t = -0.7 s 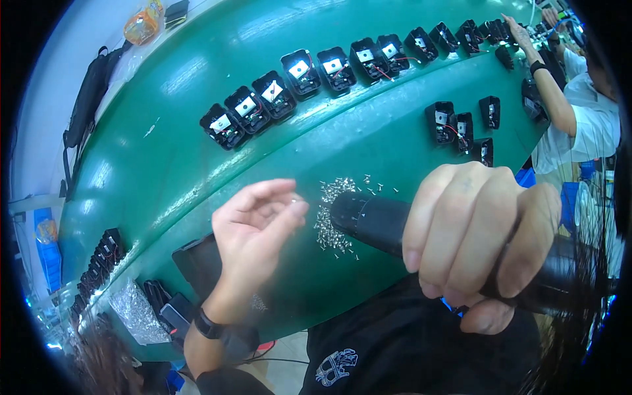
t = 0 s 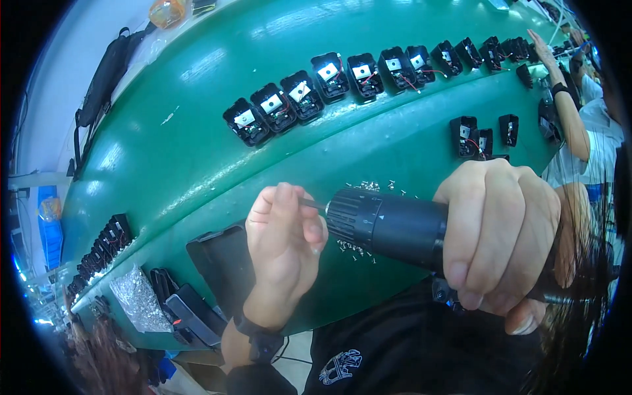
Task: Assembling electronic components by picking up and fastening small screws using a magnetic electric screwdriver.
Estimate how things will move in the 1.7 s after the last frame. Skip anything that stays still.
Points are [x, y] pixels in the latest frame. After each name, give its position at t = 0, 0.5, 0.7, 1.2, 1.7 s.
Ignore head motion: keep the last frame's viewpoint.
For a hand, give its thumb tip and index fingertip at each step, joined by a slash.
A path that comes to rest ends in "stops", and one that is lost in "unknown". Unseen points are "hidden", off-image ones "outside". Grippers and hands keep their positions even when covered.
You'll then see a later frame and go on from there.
black electric screwdriver: [484, 245] [469, 199] [470, 153] [303, 35] [297, 38]
small silver screw: [304, 187] [286, 171] [276, 162] hidden hidden
left hand: [274, 186]/[294, 194] [277, 171]/[276, 192] [293, 155]/[294, 164] [283, 124]/[271, 82] [281, 125]/[271, 87]
right hand: [506, 319]/[505, 301] [508, 282]/[532, 265] [504, 213]/[559, 175] [284, 79]/[284, 11] [270, 72]/[273, 26]

